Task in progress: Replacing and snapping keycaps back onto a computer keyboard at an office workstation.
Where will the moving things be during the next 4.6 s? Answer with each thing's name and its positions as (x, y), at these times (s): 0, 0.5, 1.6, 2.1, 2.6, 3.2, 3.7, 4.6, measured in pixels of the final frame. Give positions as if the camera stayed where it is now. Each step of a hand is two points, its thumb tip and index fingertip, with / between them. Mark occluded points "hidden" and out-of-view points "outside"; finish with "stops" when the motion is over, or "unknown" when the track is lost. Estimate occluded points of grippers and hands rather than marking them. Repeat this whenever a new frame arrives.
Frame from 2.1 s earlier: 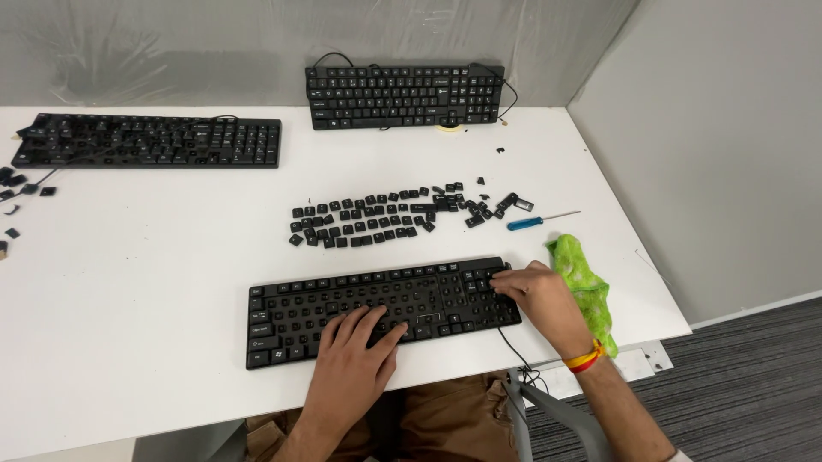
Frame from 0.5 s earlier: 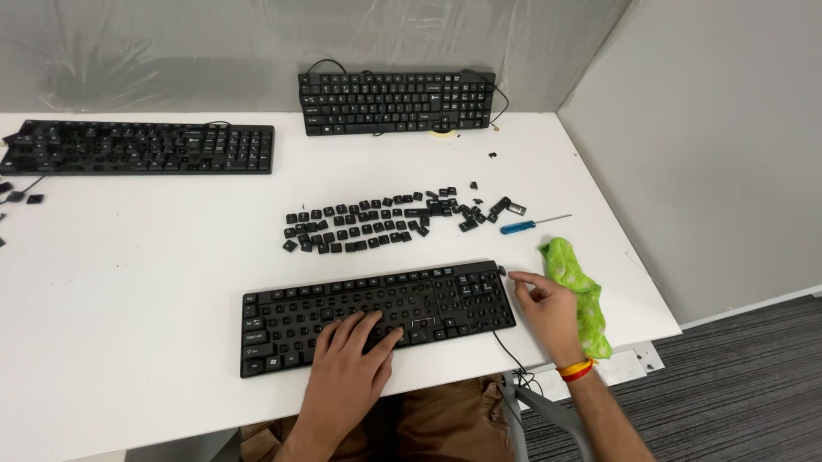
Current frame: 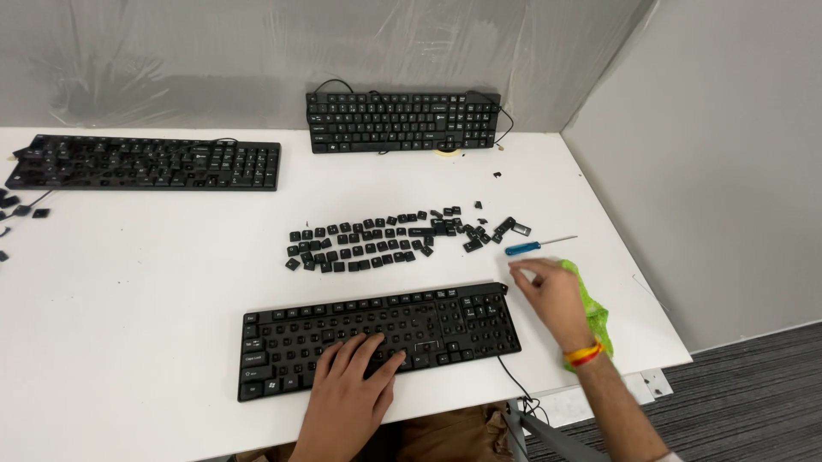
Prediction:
right hand: (512, 277)/(511, 268) (489, 221)/(487, 216) (492, 223)/(489, 212) (507, 305)/(505, 292) (508, 302)/(506, 296) (511, 307)/(503, 297) (525, 273)/(525, 262) (530, 229)/(532, 222)

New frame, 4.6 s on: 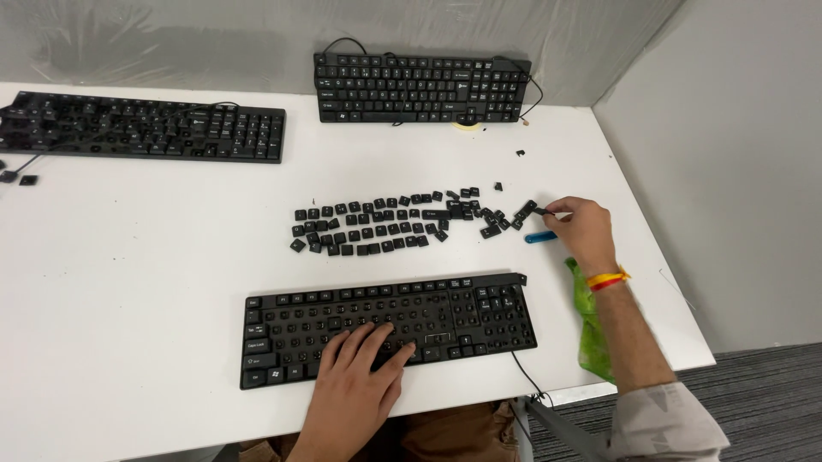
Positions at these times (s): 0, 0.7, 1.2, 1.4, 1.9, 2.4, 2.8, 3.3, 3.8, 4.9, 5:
long black keycap (Enter): (543, 212) (544, 321) (545, 321) (547, 317) (529, 327) (528, 327) (524, 324) (527, 331) stops
right hand: (547, 218)/(549, 210) (551, 319)/(545, 298) (539, 335)/(545, 308) (541, 331)/(548, 306) (528, 350)/(527, 324) (533, 345)/(526, 319) (539, 340)/(528, 327) (550, 294)/(548, 279) (532, 225)/(535, 218) (527, 207)/(530, 198) (528, 209)/(533, 199)

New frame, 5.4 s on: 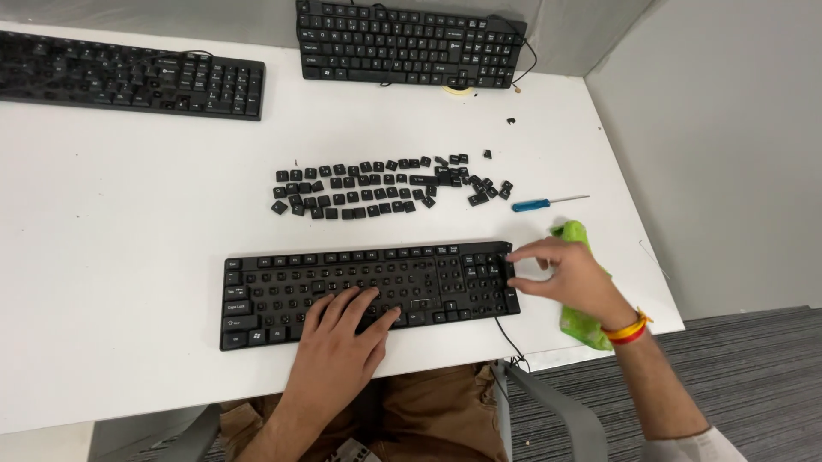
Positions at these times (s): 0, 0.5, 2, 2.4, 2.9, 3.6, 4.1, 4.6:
right hand: (513, 283)/(510, 257) (511, 291)/(509, 275) (502, 278)/(510, 272) (497, 284)/(511, 267) (503, 283)/(507, 273) (520, 259)/(524, 245) (510, 255)/(511, 242) (514, 258)/(515, 244)

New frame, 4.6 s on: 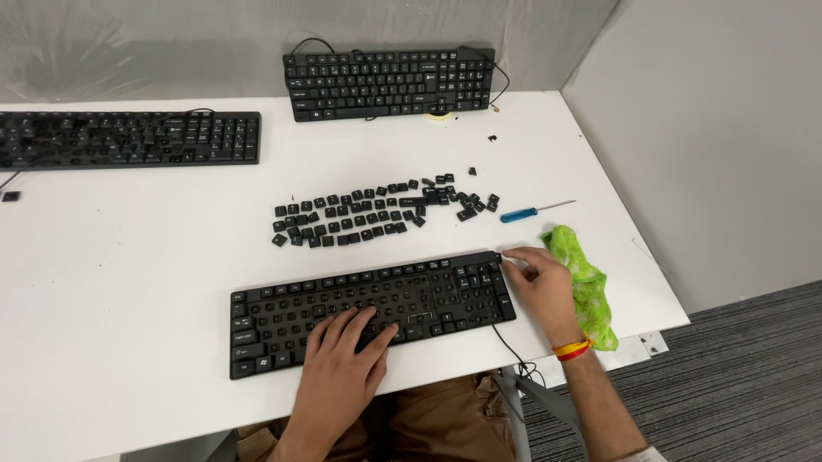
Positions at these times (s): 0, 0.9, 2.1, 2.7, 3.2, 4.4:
wide black keycap (zero): (466, 213) (466, 213) (478, 303) (478, 316) stops
right hand: (506, 266)/(506, 253) (482, 331)/(485, 317) (480, 311)/(473, 291) (486, 327)/(476, 316) (493, 322)/(481, 314) (494, 291)/(492, 279)

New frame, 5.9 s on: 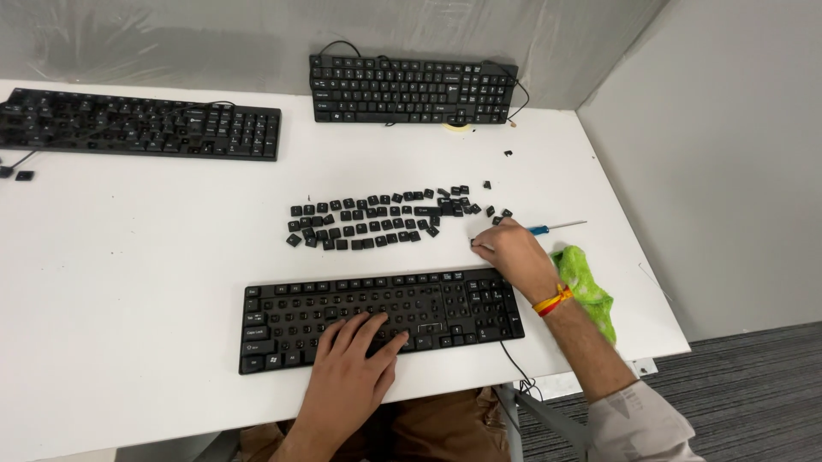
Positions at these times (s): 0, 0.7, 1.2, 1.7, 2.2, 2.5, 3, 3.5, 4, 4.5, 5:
small black keycap: (474, 243) (483, 321) stops
small black keycap: (489, 210) (489, 210) (489, 210) (489, 210) (489, 210) (491, 212) (490, 226) (504, 304) (493, 324) stops
right hand: (478, 247)/(479, 241) (485, 329)/(480, 315) (483, 328)/(480, 321) (502, 273)/(498, 265) (504, 220)/(504, 212) (493, 214)/(495, 208) (490, 233)/(490, 221) (506, 313)/(506, 300) (497, 329)/(492, 319) (499, 329)/(492, 319) (504, 314)/(497, 300)

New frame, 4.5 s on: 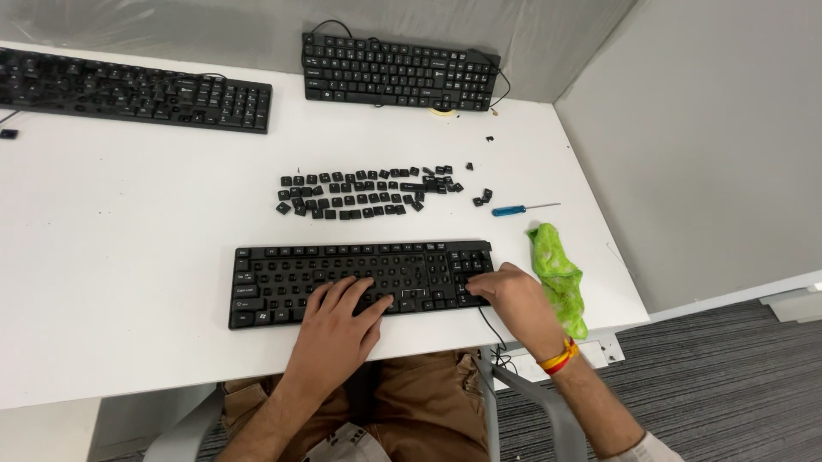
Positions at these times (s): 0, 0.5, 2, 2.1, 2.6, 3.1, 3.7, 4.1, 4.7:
small black keycap: (485, 199) (485, 199) (483, 277) (482, 284) stops
right hand: (478, 295)/(472, 286) (482, 282)/(476, 270) (487, 287)/(481, 272) (487, 294)/(481, 279) (487, 298)/(483, 286) (488, 294)/(483, 291) (495, 199)/(484, 189) (489, 203)/(489, 193) (489, 205)/(484, 197)

